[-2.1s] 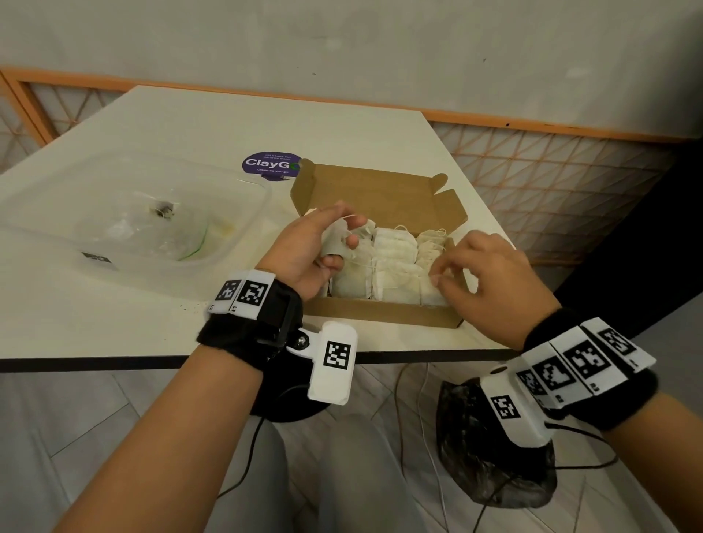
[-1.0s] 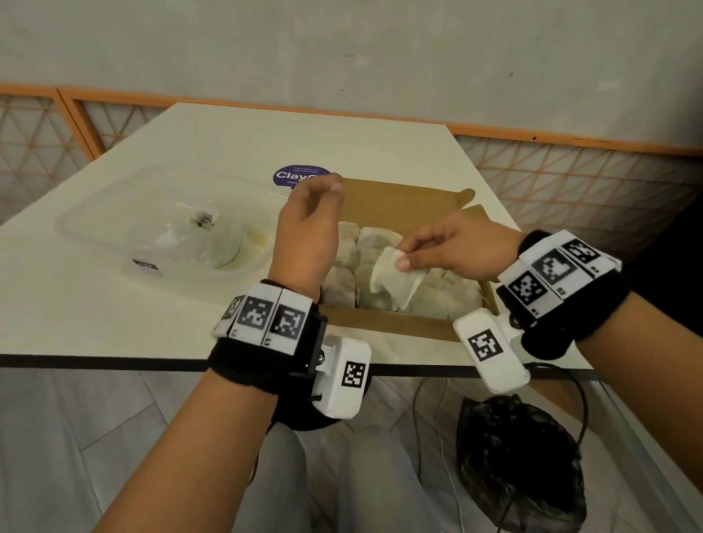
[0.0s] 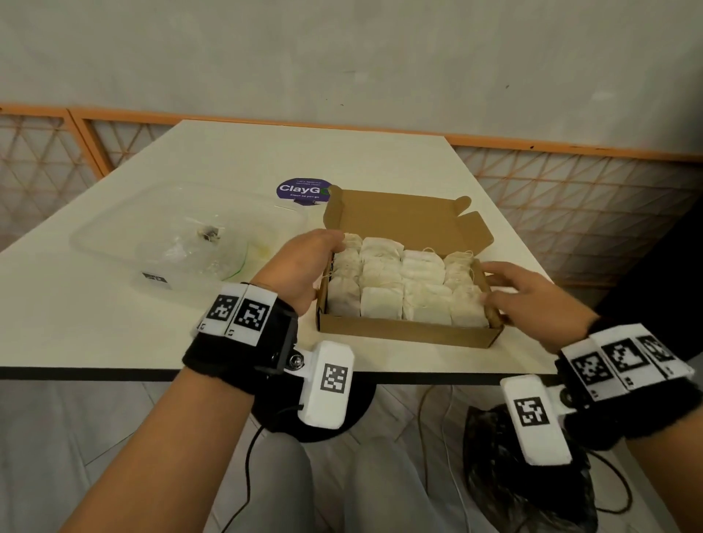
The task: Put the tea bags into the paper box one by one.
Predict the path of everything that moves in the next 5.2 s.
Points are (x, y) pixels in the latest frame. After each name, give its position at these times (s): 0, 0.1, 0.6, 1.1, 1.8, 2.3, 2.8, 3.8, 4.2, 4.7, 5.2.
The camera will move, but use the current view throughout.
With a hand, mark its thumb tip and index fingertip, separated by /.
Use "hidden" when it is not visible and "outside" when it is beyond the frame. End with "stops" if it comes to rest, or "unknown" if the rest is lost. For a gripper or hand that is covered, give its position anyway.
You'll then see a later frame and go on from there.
clear plastic bag: (198, 248) (198, 248) (198, 248) (192, 244) (186, 209) (199, 211) (197, 203) (192, 225) (200, 230) (209, 235) (209, 235)
bunch of white tea bags: hidden hidden hidden hidden (233, 174) (246, 181) (274, 179) (326, 174) (441, 233) (365, 221) (380, 255)
left hand: (342, 238)/(353, 244) (347, 240)/(357, 248) (170, 176)/(157, 177) (198, 230)/(199, 230) (186, 232)/(223, 194) (220, 206)/(243, 198) (217, 195)/(235, 193) (211, 174)/(198, 191) (265, 81)/(239, 58) (361, 176)/(399, 189) (379, 222)/(389, 229)
right hand: (477, 296)/(468, 265) (473, 300)/(463, 263) (314, 212)/(303, 194) (211, 240)/(236, 223) (212, 188)/(217, 176) (227, 187)/(236, 190) (241, 170)/(258, 184) (302, 171)/(310, 171) (418, 243)/(423, 247) (349, 226)/(345, 203) (405, 251)/(409, 231)

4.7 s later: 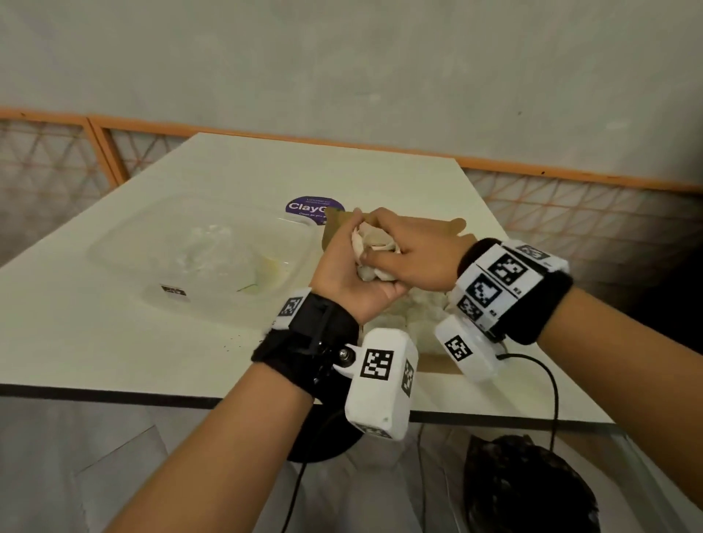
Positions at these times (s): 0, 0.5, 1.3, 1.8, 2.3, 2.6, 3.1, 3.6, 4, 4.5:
bunch of white tea bags: (373, 251) (387, 284) (403, 303) (387, 287) (376, 279) (376, 277) (370, 278) (370, 276) (363, 277) (352, 264)
white tea bag: hidden hidden (445, 284) (482, 306) (474, 335) (474, 336) (474, 336) hidden hidden hidden
white tea bag: hidden hidden hidden hidden hidden hidden (407, 277) (412, 274) (429, 295) (410, 308)
left hand: (372, 205)/(410, 220) (388, 251)/(398, 259) (431, 276)/(431, 278) (406, 262)/(401, 266) (388, 251)/(392, 263) (357, 239)/(389, 255) (386, 260)/(390, 264) (400, 276)/(394, 272) (386, 266)/(389, 266) (388, 258)/(373, 275)
right hand: (357, 255)/(354, 230) (413, 284)/(418, 263) (456, 269)/(454, 270) (486, 298)/(485, 300) (472, 328)/(472, 317) (451, 278)/(455, 268) (404, 257)/(409, 266) (419, 281)/(428, 283) (443, 275)/(436, 270) (406, 297)/(405, 279)

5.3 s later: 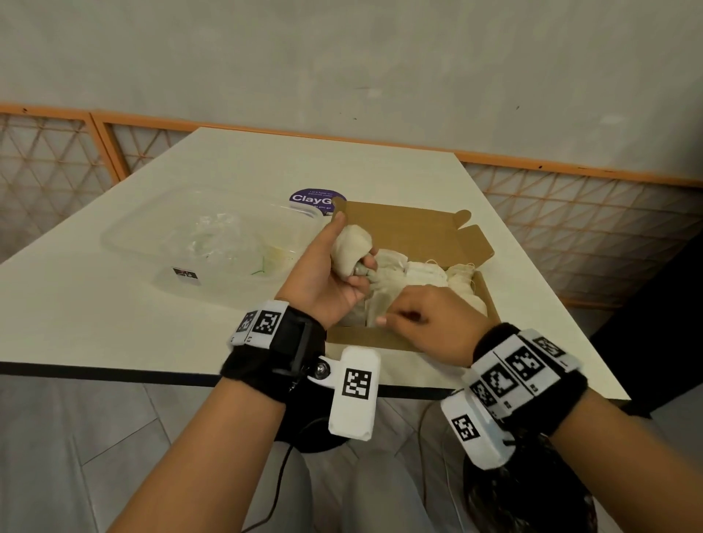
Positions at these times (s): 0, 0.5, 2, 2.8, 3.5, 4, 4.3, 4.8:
bunch of white tea bags: (351, 251) (369, 262) (334, 212) (324, 209) (332, 211) (332, 214) (337, 221) (337, 221)
white tea bag: hidden (396, 249) (357, 302) (350, 302) stops
left hand: (345, 213)/(371, 243) (389, 240)/(395, 251) (335, 191)/(338, 204) (324, 188)/(328, 202) (333, 191)/(339, 205) (333, 197)/(337, 210) (337, 211)/(344, 222) (340, 214)/(345, 222)
right hand: (376, 316)/(387, 328) (395, 240)/(405, 237) (345, 291)/(353, 295) (317, 283)/(321, 286) (342, 265)/(341, 256) (363, 273)/(371, 276) (317, 290)/(341, 288) (361, 263)/(366, 272)

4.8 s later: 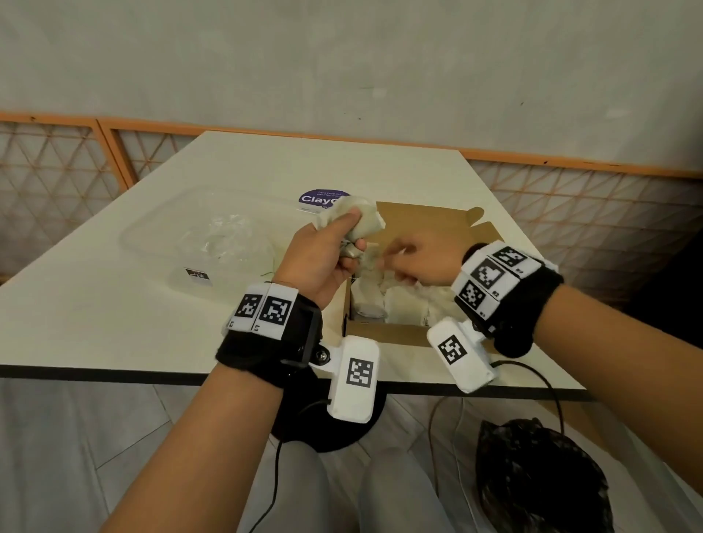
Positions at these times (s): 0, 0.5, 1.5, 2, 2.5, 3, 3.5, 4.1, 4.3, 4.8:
bunch of white tea bags: (354, 221) (388, 261) (380, 264) (387, 268) (390, 271) (363, 246) hidden hidden hidden hidden
white tea bag: hidden (432, 263) (410, 304) (410, 304) (410, 304) hidden hidden hidden hidden hidden
white tea bag: hidden hidden hidden (391, 240) (414, 235) (412, 300) (414, 307) stops
white tea bag: hidden hidden hidden hidden hidden hidden (379, 258) (438, 270) (451, 292) (453, 310)
left hand: (356, 213)/(362, 221) (426, 255)/(425, 263) (378, 245)/(404, 248) (407, 254)/(418, 247) (401, 252)/(413, 255) (367, 225)/(370, 221) (383, 232)/(409, 234) (424, 264)/(426, 270) (415, 281)/(418, 288) (377, 257)/(395, 255)
right hand: (377, 262)/(382, 270) (437, 258)/(445, 265) (417, 254)/(425, 257) (391, 237)/(390, 246) (412, 233)/(414, 232) (406, 293)/(404, 279) (414, 238)/(417, 225) (437, 259)/(438, 263) (441, 274)/(451, 283) (412, 275)/(411, 256)

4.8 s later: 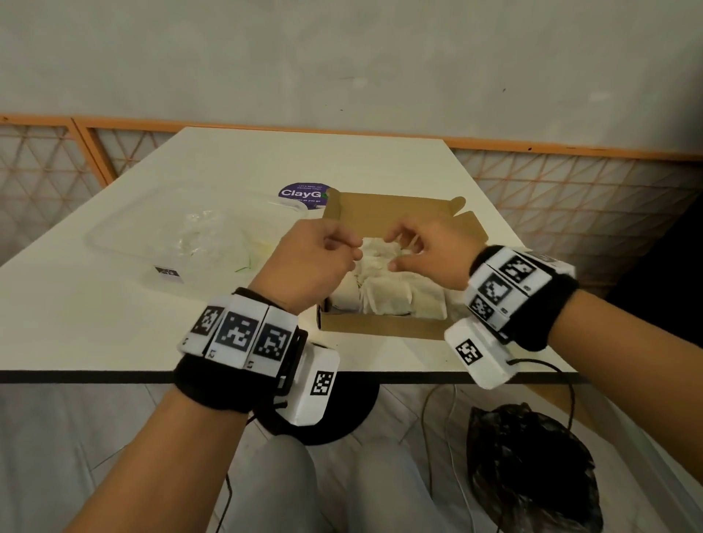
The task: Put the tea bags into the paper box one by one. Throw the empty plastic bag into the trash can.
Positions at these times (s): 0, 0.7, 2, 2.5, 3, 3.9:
clear plastic bag: (207, 240) (207, 240) (207, 240) (279, 208) (377, 258) (413, 253)
clear plastic tub: (194, 241) (194, 234) (227, 254) (211, 259) stops
brown paper box: (402, 267) (404, 269) (382, 248) stops
left hand: (347, 249)/(364, 246) (287, 258)/(293, 241) (152, 257)/(138, 256) (245, 200)/(222, 194) (362, 216)/(390, 233) (406, 247)/(389, 192)
right hand: (385, 266)/(385, 247) (478, 290)/(475, 258) (229, 245)/(257, 266) (346, 191)/(364, 155) (430, 249)/(407, 232) (391, 268)/(391, 202)

